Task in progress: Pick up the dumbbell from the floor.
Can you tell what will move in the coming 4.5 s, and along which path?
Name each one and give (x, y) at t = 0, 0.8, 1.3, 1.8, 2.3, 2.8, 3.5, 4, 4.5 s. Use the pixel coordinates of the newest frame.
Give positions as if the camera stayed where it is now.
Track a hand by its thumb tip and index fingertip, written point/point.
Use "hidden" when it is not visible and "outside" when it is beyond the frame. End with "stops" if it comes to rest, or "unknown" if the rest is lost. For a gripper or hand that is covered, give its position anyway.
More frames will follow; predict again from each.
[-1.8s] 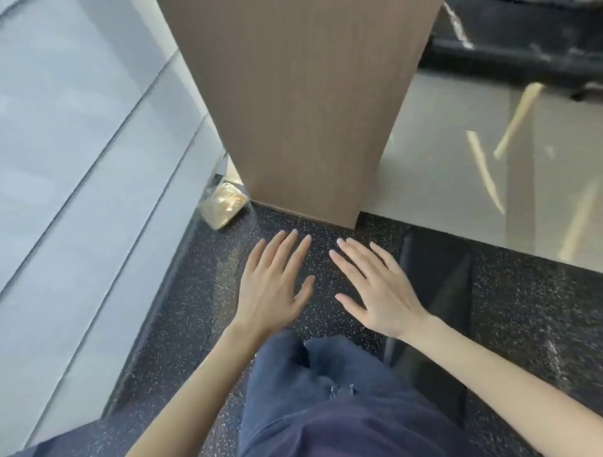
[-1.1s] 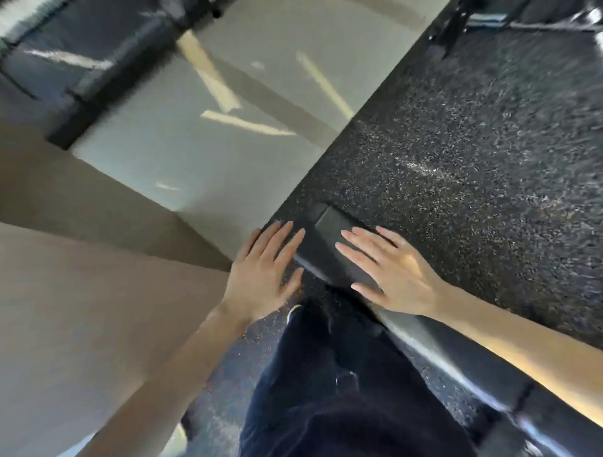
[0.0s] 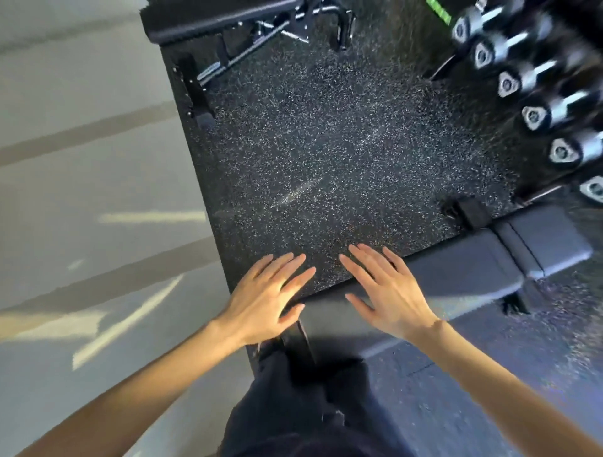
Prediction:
left hand: (300, 302)/(306, 268) (154, 201)/(177, 179) (69, 140)/(88, 118) outside/(17, 38) outside outside outside outside outside
right hand: (349, 290)/(346, 255) (199, 210)/(212, 179) (92, 134)/(101, 104) (45, 49)/(54, 32) outside outside outside outside outside

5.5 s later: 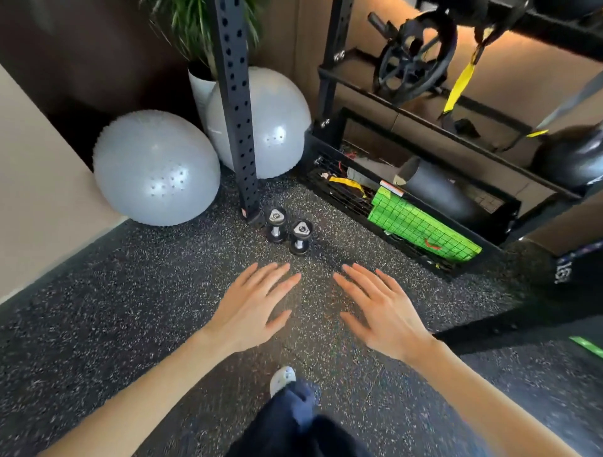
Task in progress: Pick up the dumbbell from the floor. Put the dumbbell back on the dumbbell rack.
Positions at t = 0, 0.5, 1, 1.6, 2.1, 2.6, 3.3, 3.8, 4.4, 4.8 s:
small black dumbbell with chrome handle: (301, 237) (301, 237) (301, 237) (301, 237) (302, 236) (291, 244) (274, 251) (275, 250) (284, 250) (287, 238)
left hand: (291, 308)/(294, 275) (297, 194)/(296, 181) (295, 206)/(294, 198) (297, 238)/(298, 228) (304, 241)/(312, 222) (284, 256)/(291, 234) (265, 265)/(259, 246) (261, 254)/(252, 246) (246, 264)/(239, 258) (238, 249)/(226, 240)
right hand: (341, 313)/(336, 273) (336, 186)/(330, 170) (317, 198)/(315, 186) (310, 237)/(311, 227) (316, 239)/(317, 230) (305, 243)/(304, 233) (274, 255)/(269, 246) (265, 254)/(264, 252) (267, 252)/(271, 251) (265, 239)/(270, 238)

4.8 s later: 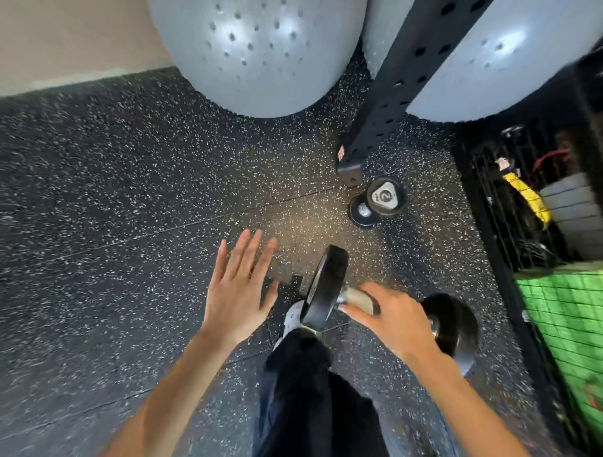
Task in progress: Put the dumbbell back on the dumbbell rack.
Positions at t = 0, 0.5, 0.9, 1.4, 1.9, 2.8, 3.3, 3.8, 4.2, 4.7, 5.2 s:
small black dumbbell with chrome handle: (388, 310) outside hidden hidden hidden hidden hidden hidden hidden hidden hidden
left hand: (277, 280)/(269, 239) outside/(232, 443) outside unknown
right hand: (343, 310)/(354, 293) outside unknown

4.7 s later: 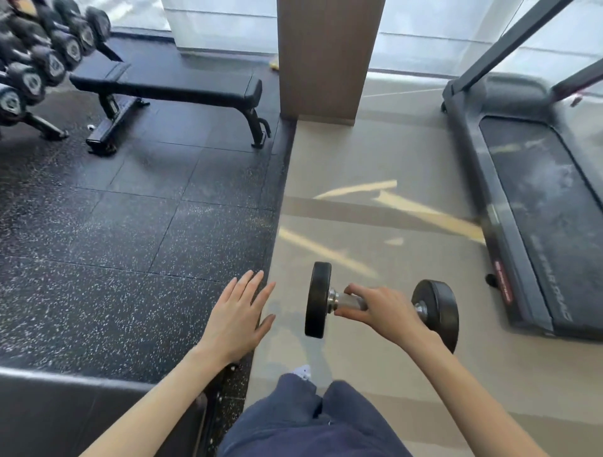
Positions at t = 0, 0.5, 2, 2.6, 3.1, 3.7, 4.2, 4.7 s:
small black dumbbell with chrome handle: (379, 307) (388, 163) (321, 15) outside outside outside outside outside
left hand: (270, 314)/(266, 288) (314, 170)/(301, 169) (281, 17)/(273, 17) outside outside outside outside outside
right hand: (336, 308)/(346, 296) (358, 165)/(357, 162) (305, 17)/(306, 22) outside outside outside outside outside

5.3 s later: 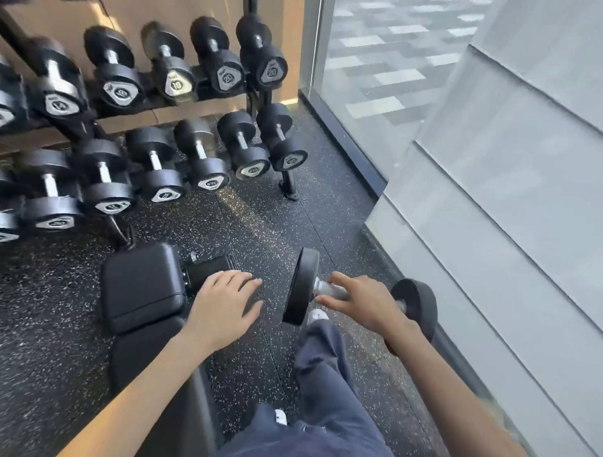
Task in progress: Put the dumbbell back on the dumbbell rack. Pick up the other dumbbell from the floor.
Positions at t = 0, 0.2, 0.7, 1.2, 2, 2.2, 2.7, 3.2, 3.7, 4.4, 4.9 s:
small black dumbbell with chrome handle: (358, 300) (356, 237) (353, 133) (334, 66) (324, 10) (314, 2) outside outside outside stops
left hand: (258, 300)/(253, 287) (277, 235)/(270, 231) (292, 129)/(285, 131) (280, 57)/(274, 62) (292, 8)/(283, 15) (283, 1)/(274, 8) outside outside outside outside (289, 2)/(280, 10)
right hand: (315, 297)/(329, 286) (321, 234)/(330, 225) (327, 128)/(329, 123) (313, 55)/(315, 55) outside/(309, 2) outside outside outside outside outside outside

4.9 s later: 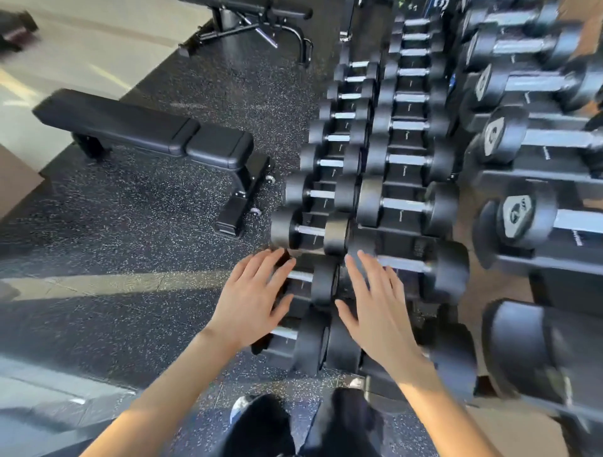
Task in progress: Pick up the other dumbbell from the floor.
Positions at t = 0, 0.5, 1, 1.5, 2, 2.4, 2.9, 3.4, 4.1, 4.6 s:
left hand: (288, 294)/(285, 266) (182, 284)/(186, 257) (150, 209)/(155, 193) (145, 138)/(155, 129) (143, 88)/(156, 85) (156, 49)/(166, 43) (222, 41)/(228, 42) (268, 7)/(270, 7) outside outside
right hand: (340, 301)/(353, 260) (232, 273)/(251, 242) (185, 207)/(204, 185) (180, 146)/(197, 132) (166, 91)/(187, 87) (177, 41)/(195, 38) (242, 39)/(252, 35) (290, 4)/(297, 1) outside outside

